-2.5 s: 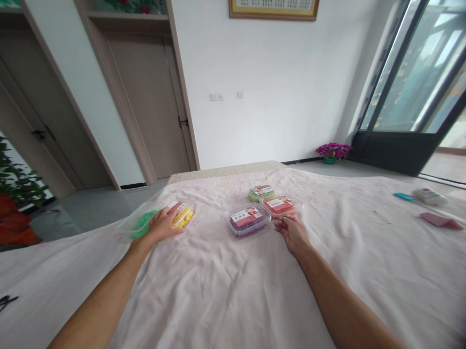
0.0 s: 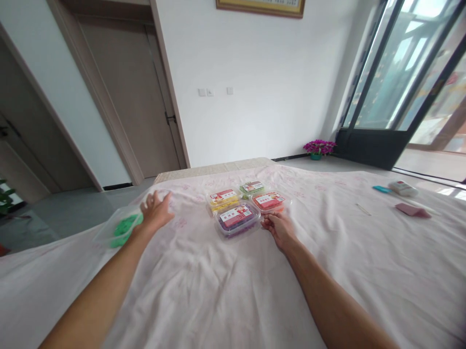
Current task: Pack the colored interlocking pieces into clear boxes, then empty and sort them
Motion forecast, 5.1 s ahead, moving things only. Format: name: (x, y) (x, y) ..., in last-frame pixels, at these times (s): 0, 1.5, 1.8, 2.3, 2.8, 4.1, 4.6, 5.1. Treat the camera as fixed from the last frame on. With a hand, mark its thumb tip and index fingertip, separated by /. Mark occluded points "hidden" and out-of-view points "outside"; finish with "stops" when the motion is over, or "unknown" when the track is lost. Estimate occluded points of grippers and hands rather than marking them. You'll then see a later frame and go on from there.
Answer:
clear box for bright green pieces: (122, 231) (193, 227) (201, 226) (200, 224) (202, 221) (203, 217) stops
plain clear lid: (120, 226) (192, 221) (200, 219) (199, 218) (201, 215) stops
bright green interlocking pieces: (125, 231) (193, 227) (201, 226) (200, 224) (203, 221) stops
left hand: (174, 213)/(170, 195) (184, 222)/(183, 224) (194, 223)/(192, 224) (195, 223)/(192, 223) (195, 221)/(194, 221) (113, 278)/(103, 267) (109, 280)/(104, 270) (108, 282)/(102, 273)
right hand: (266, 216)/(269, 217) (266, 219)/(270, 217) (265, 219)/(267, 217) (252, 226)/(256, 220) (263, 211)/(264, 215) (319, 243)/(327, 235) stops

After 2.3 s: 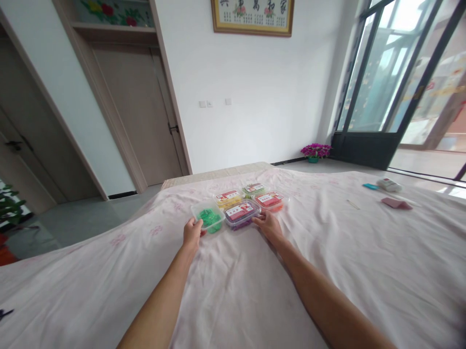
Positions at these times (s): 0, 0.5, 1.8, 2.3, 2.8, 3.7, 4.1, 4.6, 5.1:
left hand: (205, 220)/(202, 221) (204, 218)/(204, 219) (136, 270)/(125, 262) (133, 270)/(127, 263) (133, 272)/(126, 265) (132, 271)/(128, 270) (131, 270)/(129, 270) (131, 268)/(128, 272) (133, 269)/(133, 276)
right hand: (254, 221)/(258, 215) (264, 208)/(265, 212) (314, 233)/(321, 227) (314, 234)/(320, 228) (315, 234)/(318, 229) (314, 236)/(315, 228) stops

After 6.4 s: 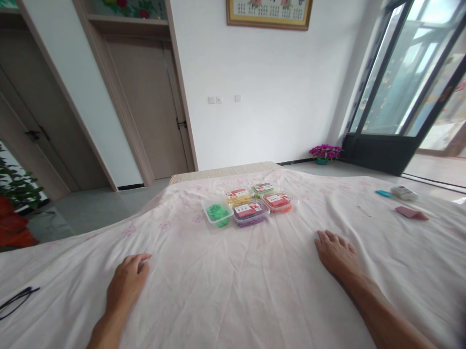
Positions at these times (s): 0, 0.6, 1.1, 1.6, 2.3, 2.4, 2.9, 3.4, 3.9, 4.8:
clear box for bright green pieces: (218, 213) (218, 213) (218, 213) (216, 214) (213, 221) (207, 228) (196, 242) (198, 242) (199, 240) (201, 235)
plain clear lid: (217, 208) (217, 208) (217, 208) (215, 209) (212, 217) (206, 222) (197, 236) (199, 236) (200, 233) (200, 228)
bright green interlocking pieces: (218, 214) (218, 214) (218, 214) (217, 215) (213, 223) (208, 229) (196, 243) (198, 243) (199, 241) (201, 237)
left hand: (144, 263)/(149, 257) (178, 239)/(177, 232) (181, 242)/(181, 234) (180, 241)/(181, 234) (186, 236)/(188, 227) (184, 234)/(184, 225) (182, 230)/(181, 222) (185, 231)/(184, 223) (180, 227)/(178, 220) (205, 237)/(186, 213)
right hand: (319, 241)/(319, 233) (319, 241)/(316, 231) (280, 245)/(277, 248) (227, 224)/(221, 216) (215, 232)/(218, 231) (213, 236)/(215, 236) (207, 246)/(207, 240) (210, 239)/(208, 244) (216, 236)/(207, 234) (206, 234)/(199, 229)

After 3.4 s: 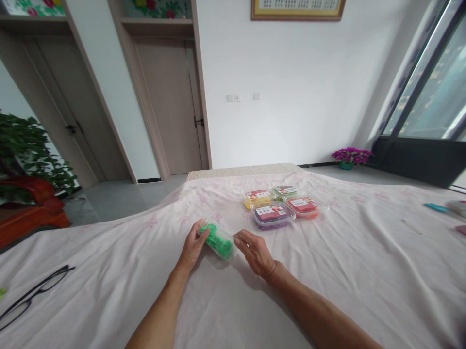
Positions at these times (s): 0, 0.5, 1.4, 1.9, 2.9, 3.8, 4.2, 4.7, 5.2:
clear box for bright green pieces: (218, 241) (219, 239) (222, 235) (224, 235) (225, 231) (228, 242) (228, 244) stops
plain clear lid: (220, 236) (220, 233) (222, 227) (225, 227) (225, 223) (226, 227) (226, 228) (229, 224) (242, 203)
bright green interlocking pieces: (218, 242) (219, 240) (222, 237) (225, 237) (226, 231) (227, 241) stops
left hand: (208, 229)/(206, 220) (204, 224)/(200, 217) (231, 238)/(211, 210) (230, 238)/(212, 207) (217, 234)/(213, 215) (209, 236)/(211, 227) (210, 235)/(213, 226) (211, 237)/(216, 227) (210, 233)/(214, 227)
right hand: (237, 240)/(233, 246) (243, 238)/(232, 235) (234, 235)/(226, 229) (236, 235)/(229, 228) (241, 230)/(235, 223) (244, 227)/(241, 221) (248, 229)/(239, 226) (247, 224)/(247, 230) (255, 215)/(258, 224)

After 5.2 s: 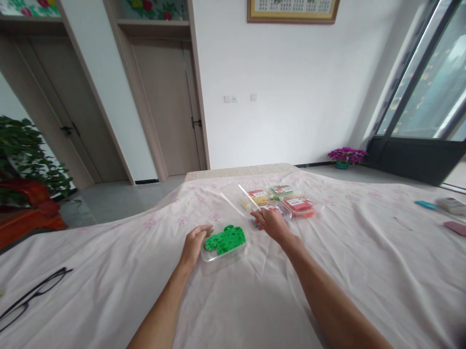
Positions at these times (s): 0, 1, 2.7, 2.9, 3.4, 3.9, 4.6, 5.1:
clear box for purple pieces: (275, 212) (275, 212) (275, 212) (275, 212) (275, 212) (264, 215) (240, 225) (226, 226)
labeled clear lid of purple-piece box: (274, 207) (274, 207) (274, 207) (274, 207) (274, 207) (263, 209) (243, 218) (230, 219)
clear box for bright green pieces: (224, 245) (211, 226) (211, 236) (194, 227) (136, 244) (131, 245) stops
plain clear lid: (239, 203) (231, 222) (225, 244) (196, 227) hidden hidden hidden hidden
bright green interlocking pieces: (225, 240) (213, 228) (220, 240) stops
purple interlocking pieces: (279, 214) (279, 214) (279, 214) (279, 214) (279, 214) (264, 216) (236, 227) (223, 231)
left hand: (207, 233)/(211, 227) (205, 234)/(194, 219) (193, 225)/(191, 227) (178, 226)/(178, 228) (120, 244)/(112, 246) unknown
right hand: (252, 214)/(255, 223) (242, 229)/(241, 236) (244, 224)/(234, 217) (246, 222)/(238, 218) (253, 224)/(250, 215) (252, 224)/(251, 220) (241, 229)/(238, 224) (229, 245)/(228, 225)

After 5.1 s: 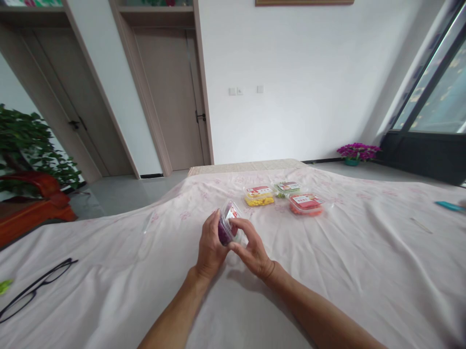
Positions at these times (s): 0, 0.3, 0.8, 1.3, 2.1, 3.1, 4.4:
clear box for purple pieces: (227, 227) (226, 224) (226, 223) (215, 222) (205, 221) (211, 225) (102, 216)
labeled clear lid of purple-piece box: (232, 219) (233, 224) (236, 223) (246, 217) (266, 202) (221, 220) (113, 208)
purple interlocking pieces: (224, 231) (226, 222) (226, 223) (227, 225) (240, 237) stops
left hand: (235, 237)/(219, 212) (230, 236)/(231, 219) (227, 236)/(232, 218) (213, 231)/(210, 212) (209, 229)/(186, 209) (203, 225)/(194, 218) (97, 221)/(92, 221)
right hand: (231, 244)/(231, 223) (236, 228)/(231, 216) (243, 220)/(237, 230) (260, 216)/(254, 217) (276, 206)/(267, 208) (238, 218)/(236, 227) (244, 221)/(241, 214)

